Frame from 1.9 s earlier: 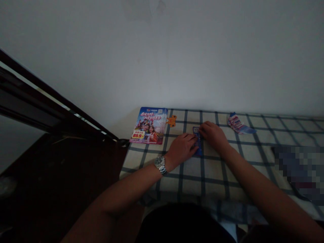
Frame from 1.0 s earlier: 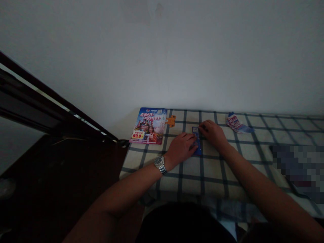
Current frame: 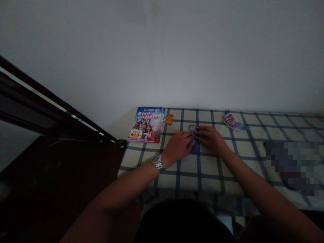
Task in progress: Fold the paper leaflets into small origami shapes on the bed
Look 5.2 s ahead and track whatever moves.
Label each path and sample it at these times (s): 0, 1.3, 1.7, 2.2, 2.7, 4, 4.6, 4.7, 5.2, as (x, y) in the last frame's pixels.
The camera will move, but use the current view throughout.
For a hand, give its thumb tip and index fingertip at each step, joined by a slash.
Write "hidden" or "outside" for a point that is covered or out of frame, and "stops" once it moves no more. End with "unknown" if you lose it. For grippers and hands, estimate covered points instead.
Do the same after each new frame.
blue folded paper leaflet: (194, 138) (194, 139) (194, 139) (194, 139) (195, 140) (194, 139) (193, 138) (194, 139) (189, 133)
left hand: (194, 142)/(195, 137) (194, 144)/(195, 137) (193, 144)/(195, 137) (194, 144)/(195, 137) (194, 144)/(195, 137) (193, 144)/(195, 137) (192, 144)/(195, 136) (192, 143)/(195, 136) (188, 139)/(191, 133)
right hand: (197, 137)/(195, 134) (198, 152)/(194, 133) (197, 138)/(194, 131) (196, 133)/(194, 126) (196, 133)/(195, 126) (195, 145)/(194, 127) (195, 149)/(195, 128) (196, 143)/(195, 129) (197, 139)/(195, 132)

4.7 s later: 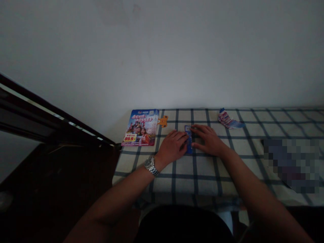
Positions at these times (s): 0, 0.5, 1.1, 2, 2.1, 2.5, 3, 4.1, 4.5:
blue folded paper leaflet: (189, 140) (184, 134) (185, 137) (185, 136) (185, 136) (185, 136) (196, 138) (199, 140) (199, 140)
left hand: (187, 145)/(190, 137) (183, 140)/(186, 134) (183, 142)/(187, 136) (185, 141)/(185, 136) (185, 141)/(185, 137) (185, 141)/(185, 138) (193, 144)/(193, 139) (262, 169)/(267, 159) (242, 156)/(239, 151)
right hand: (192, 144)/(190, 129) (193, 140)/(190, 133) (192, 140)/(189, 136) (190, 137)/(189, 136) (190, 137)/(189, 136) (190, 138)/(189, 137) (203, 143)/(200, 138) (265, 169)/(271, 163) (254, 164)/(255, 160)

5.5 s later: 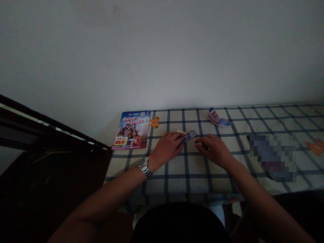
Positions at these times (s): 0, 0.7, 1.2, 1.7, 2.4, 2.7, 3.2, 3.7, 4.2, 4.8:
blue folded paper leaflet: (186, 137) (175, 135) (175, 134) (174, 133) (173, 131) (175, 130) (177, 131) (175, 130) (176, 132) (174, 135)
left hand: (182, 146)/(186, 138) (173, 141)/(176, 134) (175, 140)/(176, 135) (173, 137)/(173, 135) (170, 135)/(172, 133) (171, 136)/(173, 134) (170, 137)/(175, 135) (171, 138)/(175, 137) (171, 138)/(175, 136) (170, 135)/(169, 136)
right hand: (196, 146)/(196, 144) (179, 139)/(176, 134) (178, 137)/(177, 136) (179, 136)/(177, 131) (177, 140)/(173, 135) (177, 140)/(172, 136) (179, 140)/(175, 139) (177, 142)/(173, 139) (177, 142)/(176, 142) (180, 142)/(178, 142)

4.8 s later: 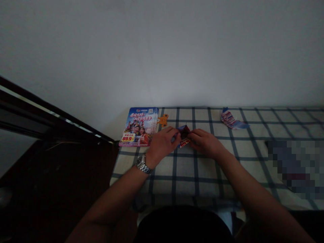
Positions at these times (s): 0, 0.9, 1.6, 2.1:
right hand: (189, 142)/(187, 142) (195, 137)/(190, 137) (194, 136)/(191, 136) (193, 134)/(193, 134)

